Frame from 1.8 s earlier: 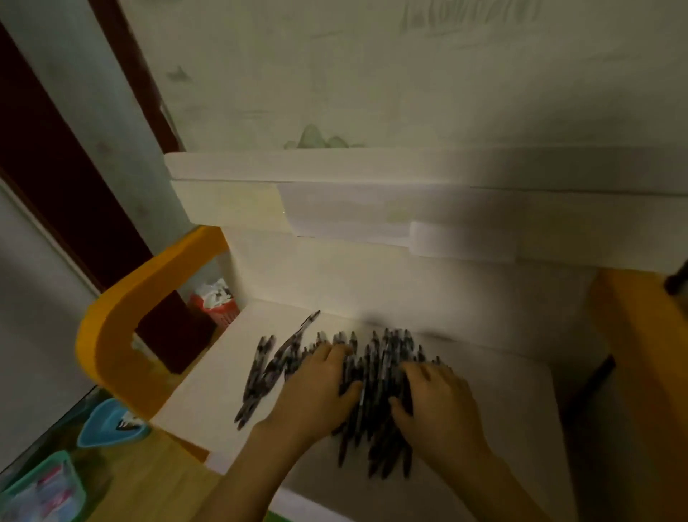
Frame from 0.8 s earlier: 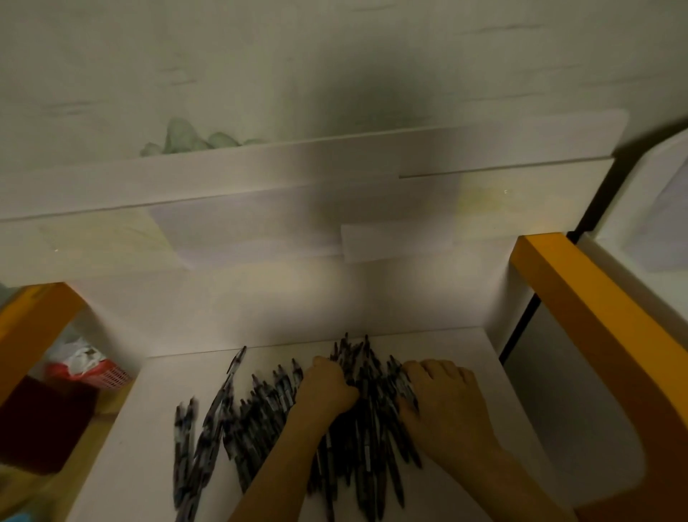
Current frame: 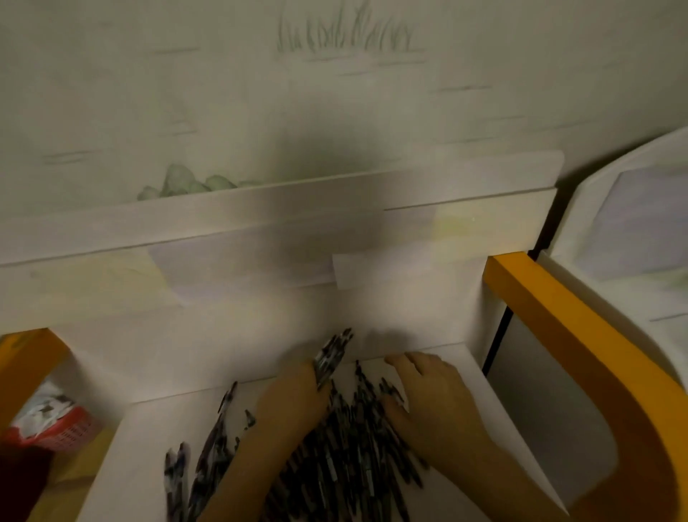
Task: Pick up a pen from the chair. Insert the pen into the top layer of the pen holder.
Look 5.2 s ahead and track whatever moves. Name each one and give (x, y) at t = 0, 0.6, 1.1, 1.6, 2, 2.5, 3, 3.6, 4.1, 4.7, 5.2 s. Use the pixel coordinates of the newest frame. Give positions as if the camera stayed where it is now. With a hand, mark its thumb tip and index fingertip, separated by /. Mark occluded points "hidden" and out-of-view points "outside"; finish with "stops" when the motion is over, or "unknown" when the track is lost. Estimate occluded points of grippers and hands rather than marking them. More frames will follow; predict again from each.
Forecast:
bunch of black pens: (329, 361) (569, 262) outside outside outside outside outside outside outside outside outside
left hand: (328, 373)/(321, 376) (574, 289)/(543, 299) unknown
right hand: (382, 400)/(386, 371) (661, 366)/outside unknown

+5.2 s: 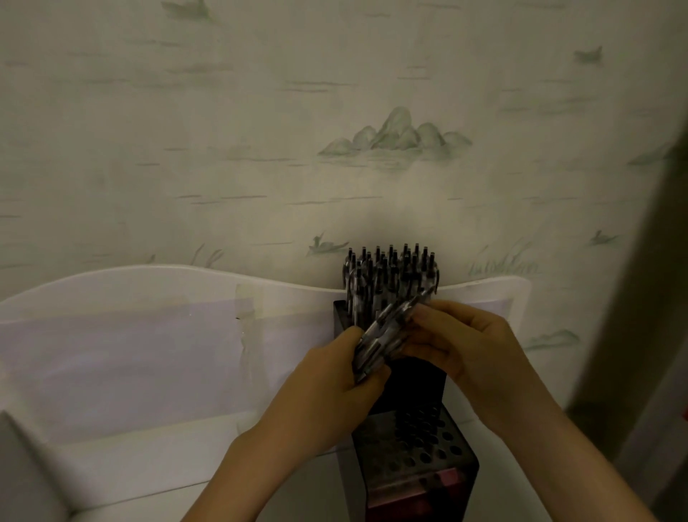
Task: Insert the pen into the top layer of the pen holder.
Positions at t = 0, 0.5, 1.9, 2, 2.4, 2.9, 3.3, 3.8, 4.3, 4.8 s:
bunch of black pens: (380, 340) (350, 337) (386, 349) (388, 347) (364, 334) (356, 334) (365, 333) (379, 347) (379, 336) (375, 323)
black gel pen: (402, 314) (427, 269) hidden hidden hidden hidden hidden hidden hidden hidden
black gel pen: hidden hidden (396, 330) (403, 321) (453, 263) (422, 297) (419, 309) hidden hidden hidden
black gel pen: hidden hidden hidden hidden hidden hidden hidden (388, 336) (427, 318) (461, 270)
left hand: (386, 363)/(377, 359) (358, 354)/(341, 369) (398, 367)/(395, 366) (400, 364)/(393, 366) (376, 344)/(360, 357) (365, 342)/(348, 357) (375, 342)/(357, 358) (394, 354)/(383, 365) (397, 360)/(379, 369) (371, 337)/(376, 348)
right hand: (418, 309)/(402, 308) (436, 254)/(428, 247) (409, 325)/(393, 317) (419, 310)/(404, 303) (466, 245)/(467, 242) (426, 273)/(426, 268) (423, 286)/(425, 282) (402, 332)/(393, 334) (469, 286)/(460, 285) (475, 237)/(470, 218)

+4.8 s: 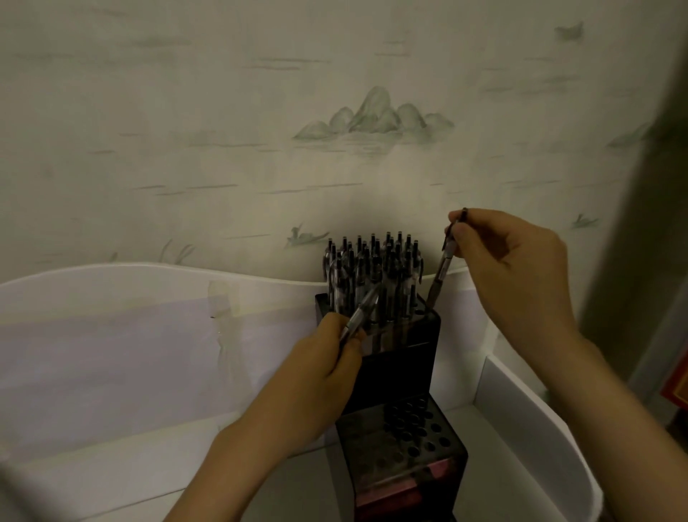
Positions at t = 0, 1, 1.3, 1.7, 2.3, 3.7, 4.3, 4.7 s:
bunch of black pens: (358, 317) (366, 320) (364, 360) hidden hidden hidden hidden hidden
black gel pen: (446, 258) (424, 280) stops
black gel pen: hidden hidden (381, 343) (404, 328) (354, 390) hidden (348, 401) (348, 401)
black gel pen: hidden hidden hidden (310, 400) (291, 409) (351, 398) (370, 383) (361, 407)
left hand: (353, 333)/(359, 343) (367, 338)/(367, 353) (377, 365)/(382, 375) (327, 395)/(331, 402) (307, 403)/(315, 404) (352, 423)/(348, 409) (325, 425)/(318, 389) (326, 430)/(319, 389)
right hand: (460, 223)/(454, 203) (426, 275)/(433, 252) (386, 350)/(373, 334) (423, 314)/(416, 308) (352, 377)/(354, 371) (374, 385)/(367, 373) (373, 359)/(375, 344) (357, 396)/(363, 378)

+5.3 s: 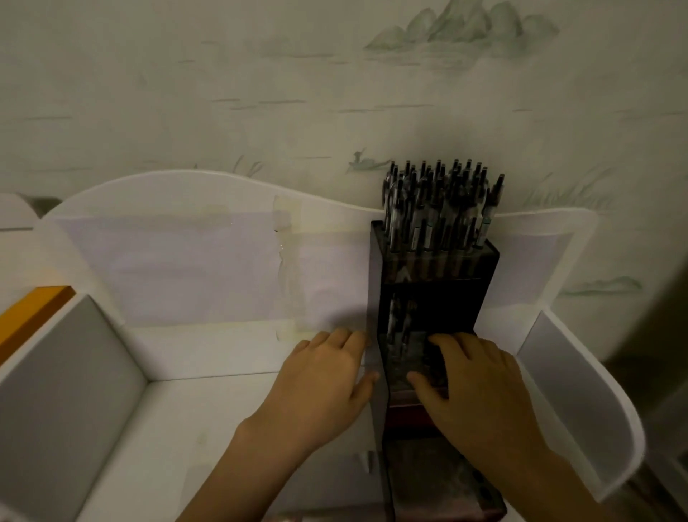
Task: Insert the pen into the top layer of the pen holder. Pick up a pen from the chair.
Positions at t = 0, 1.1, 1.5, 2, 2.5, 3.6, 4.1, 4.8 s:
left hand: (379, 362)/(373, 327) outside unknown
right hand: (413, 374)/(433, 346) outside unknown

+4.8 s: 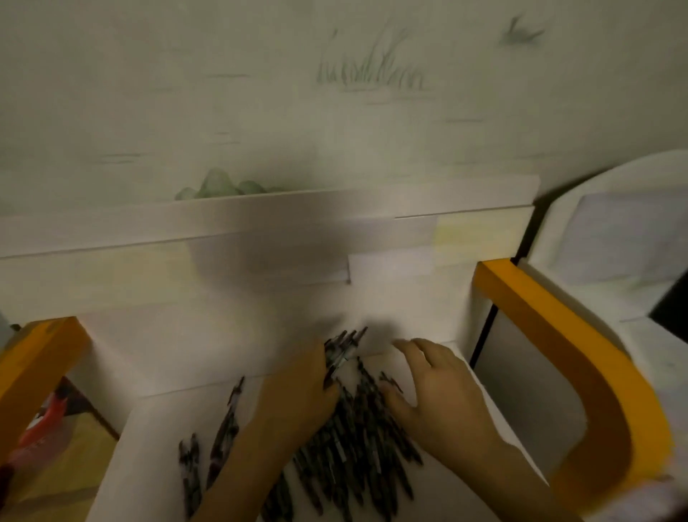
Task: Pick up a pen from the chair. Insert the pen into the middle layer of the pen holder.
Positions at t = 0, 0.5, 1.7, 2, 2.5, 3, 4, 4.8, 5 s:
bunch of black pens: (340, 355) outside outside outside outside outside outside outside outside
left hand: (339, 371)/(332, 355) (682, 329)/outside outside outside outside outside outside outside outside
right hand: (382, 380)/(394, 340) outside outside outside outside outside outside outside outside

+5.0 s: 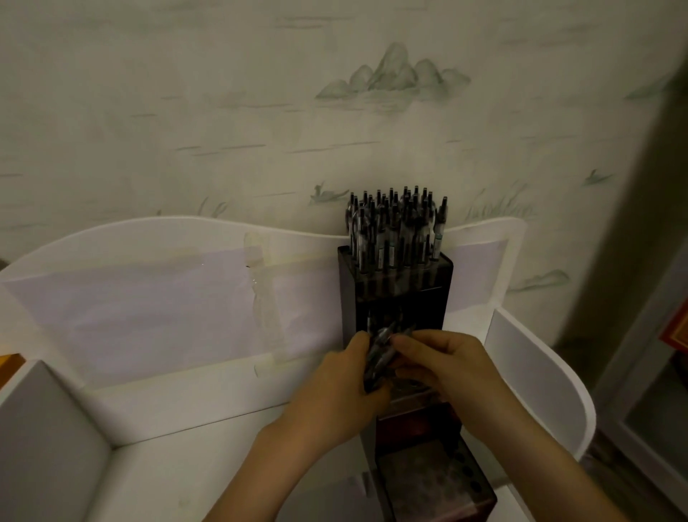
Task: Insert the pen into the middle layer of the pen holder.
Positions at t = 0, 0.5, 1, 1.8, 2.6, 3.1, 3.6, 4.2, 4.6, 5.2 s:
bunch of black pens: (380, 356) (365, 340) (360, 342) (386, 354) (373, 345) (366, 350) (368, 350) (382, 363) (384, 368) (361, 364)
black gel pen: (389, 350) (434, 298) (414, 320) hidden hidden hidden hidden hidden hidden hidden
black gel pen: hidden hidden hidden hidden (447, 296) (433, 316) (423, 338) hidden hidden hidden
black gel pen: hidden hidden hidden hidden hidden hidden hidden hidden (405, 346) (451, 302)
left hand: (388, 379)/(381, 358) (380, 353)/(366, 340) (375, 357)/(360, 344) (401, 370)/(397, 343) (392, 352)/(374, 354) (385, 356)/(367, 356) (389, 356)/(372, 354) (395, 372)/(388, 363) (404, 369)/(391, 368) (377, 358)/(364, 365)
right hand: (399, 340)/(391, 339) (440, 280)/(441, 275) (411, 297)/(418, 291) (391, 349)/(384, 335) (453, 281)/(450, 269) (438, 295)/(437, 282) (424, 321)/(426, 311) (393, 354)/(386, 341) (425, 329)/(416, 324) (461, 278)/(461, 271)

